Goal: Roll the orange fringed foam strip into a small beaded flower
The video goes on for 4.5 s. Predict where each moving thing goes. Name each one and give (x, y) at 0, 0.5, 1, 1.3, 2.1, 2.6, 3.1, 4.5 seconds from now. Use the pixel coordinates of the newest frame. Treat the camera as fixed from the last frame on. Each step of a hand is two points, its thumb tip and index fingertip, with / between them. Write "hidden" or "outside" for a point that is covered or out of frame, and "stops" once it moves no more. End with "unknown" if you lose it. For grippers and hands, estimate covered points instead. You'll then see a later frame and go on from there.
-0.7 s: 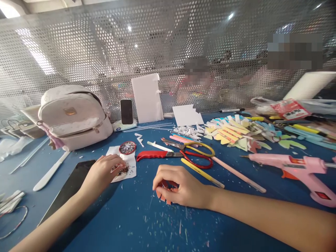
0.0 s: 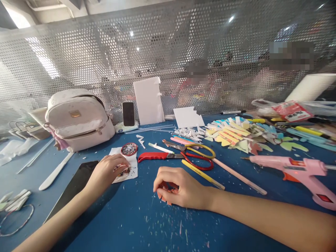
thin needle with thread: hidden hidden hidden hidden hidden hidden (150, 186) (153, 196)
tiny bead: hidden hidden hidden hidden (132, 172) (142, 184) (144, 191) (149, 195)
left hand: (127, 164)/(129, 169) (127, 165)/(129, 169) (128, 165)/(129, 169) (127, 164)/(128, 165) (135, 170)/(130, 174) (143, 184)/(139, 179) (144, 191)/(142, 182) (148, 194)/(146, 187)
right hand: (160, 191)/(157, 194) (159, 190)/(157, 195) (160, 191)/(157, 195) (160, 190)/(157, 195) (160, 188)/(157, 191) (161, 178)/(161, 180) (161, 179)/(162, 181) (160, 187)/(161, 191)

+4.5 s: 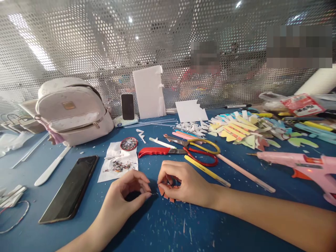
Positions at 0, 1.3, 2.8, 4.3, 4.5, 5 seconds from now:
thin needle with thread: (155, 194) (156, 184) (157, 186) hidden (156, 179) (154, 181)
left hand: (149, 192)/(148, 185) (151, 188)/(150, 176) (143, 190)/(140, 179) (149, 177)/(154, 175) (144, 201)/(146, 206) (143, 199)/(146, 209)
right hand: (163, 185)/(163, 188) (162, 179)/(163, 181) (166, 183)/(171, 187) (163, 172)/(163, 174) (162, 173)/(163, 175) (161, 174)/(163, 177)

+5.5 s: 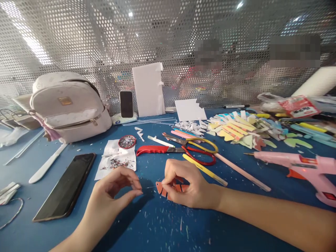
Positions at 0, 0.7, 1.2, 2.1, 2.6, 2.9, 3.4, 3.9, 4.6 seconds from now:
thin needle with thread: (152, 187) (155, 195) stops
tiny bead: (142, 192) (148, 198) stops
left hand: (140, 188)/(137, 183) (147, 195)/(142, 183) (148, 200)/(142, 187) (149, 198)/(142, 188) stops
right hand: (165, 184)/(170, 189) (166, 191)/(171, 195) (166, 193)/(172, 197) (166, 190)/(173, 196) stops

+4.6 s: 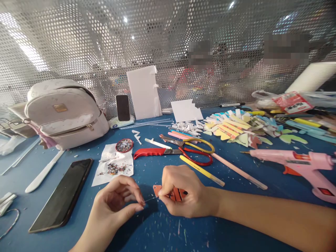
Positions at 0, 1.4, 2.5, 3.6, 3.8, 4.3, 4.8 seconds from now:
thin needle with thread: (151, 199) (151, 201) hidden (171, 150) (168, 144) (172, 132) (187, 126)
left hand: (144, 201)/(137, 191) (145, 201)/(139, 194) (156, 160)/(167, 156) (169, 167)/(170, 165) (163, 158)/(164, 161) (153, 150)/(156, 149) (151, 191)/(152, 187)
right hand: (162, 193)/(167, 201) (160, 197)/(165, 202) (160, 173)/(159, 175) (171, 137)/(176, 143) (176, 130)/(178, 134) (189, 112)/(185, 115) (192, 109)/(188, 115)

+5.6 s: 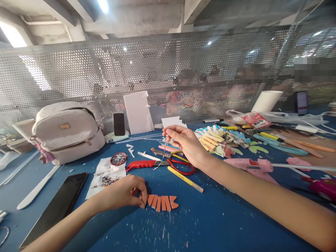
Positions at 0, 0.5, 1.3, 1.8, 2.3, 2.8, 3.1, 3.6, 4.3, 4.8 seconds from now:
thin needle with thread: (166, 143) (166, 144) (153, 173) (146, 190) (145, 191) (146, 191) (146, 192) hidden hidden hidden
left hand: (146, 208)/(147, 208) (144, 207)/(145, 212) (141, 188)/(140, 180) (143, 191)/(141, 183) (143, 192)/(142, 183) (143, 192)/(141, 183) (143, 192)/(143, 184) (143, 192)/(143, 195) (144, 186)/(147, 193) (144, 187)/(148, 192)
right hand: (166, 131)/(163, 132) (166, 131)/(165, 133) (149, 179)/(155, 184) (151, 190)/(154, 193) (150, 191)/(154, 193) (150, 191)/(153, 194) (150, 192)/(153, 195) (149, 194)/(153, 198) (145, 194)/(148, 193) (147, 179)/(150, 181)

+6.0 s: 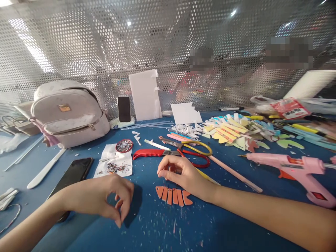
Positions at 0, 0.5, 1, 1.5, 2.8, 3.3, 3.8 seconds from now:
left hand: (125, 225)/(123, 228) (151, 182)/(149, 181) (150, 183)/(148, 180) (150, 183)/(149, 179) (153, 187)/(152, 189) (153, 188)/(152, 196) (161, 211)/(164, 222)
right hand: (158, 173)/(161, 175) (157, 181)/(155, 180) (157, 185)/(157, 178) (157, 186)/(156, 179) (156, 191)/(154, 185) (155, 190)/(156, 190) (157, 184)/(158, 185)

